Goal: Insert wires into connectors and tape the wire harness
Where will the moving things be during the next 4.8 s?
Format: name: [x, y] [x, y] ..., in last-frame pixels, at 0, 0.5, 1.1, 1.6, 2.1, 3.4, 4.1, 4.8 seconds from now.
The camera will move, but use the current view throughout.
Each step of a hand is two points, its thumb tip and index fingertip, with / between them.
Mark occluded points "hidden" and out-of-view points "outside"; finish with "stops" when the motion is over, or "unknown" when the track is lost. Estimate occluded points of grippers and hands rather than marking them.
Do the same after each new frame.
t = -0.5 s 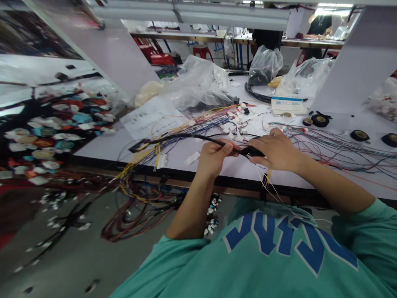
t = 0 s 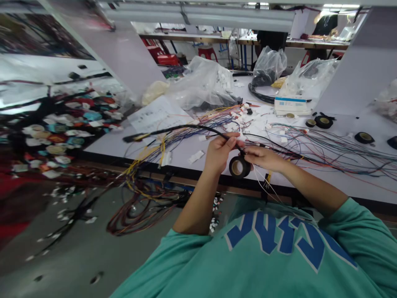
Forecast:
black-taped wire harness: [230, 139] [231, 149] [238, 140] [235, 132] [239, 130] [229, 131] [234, 130] [236, 133]
black tape roll: [239, 166] [249, 163] [251, 158] [250, 150] [248, 143] [256, 139] [247, 149] [249, 153]
left hand: [238, 137]/[237, 137] [190, 115]/[189, 123] [250, 141]/[244, 139] [244, 132]/[240, 134] [243, 125]/[239, 129] [240, 133]/[237, 134] [239, 124]/[237, 128] [248, 137]/[246, 140]
right hand: [241, 156]/[244, 160] [245, 158]/[242, 160] [249, 149]/[244, 148] [261, 178]/[266, 171] [327, 204]/[328, 203] [249, 146]/[247, 135] [250, 145]/[246, 142] [252, 149]/[242, 149]

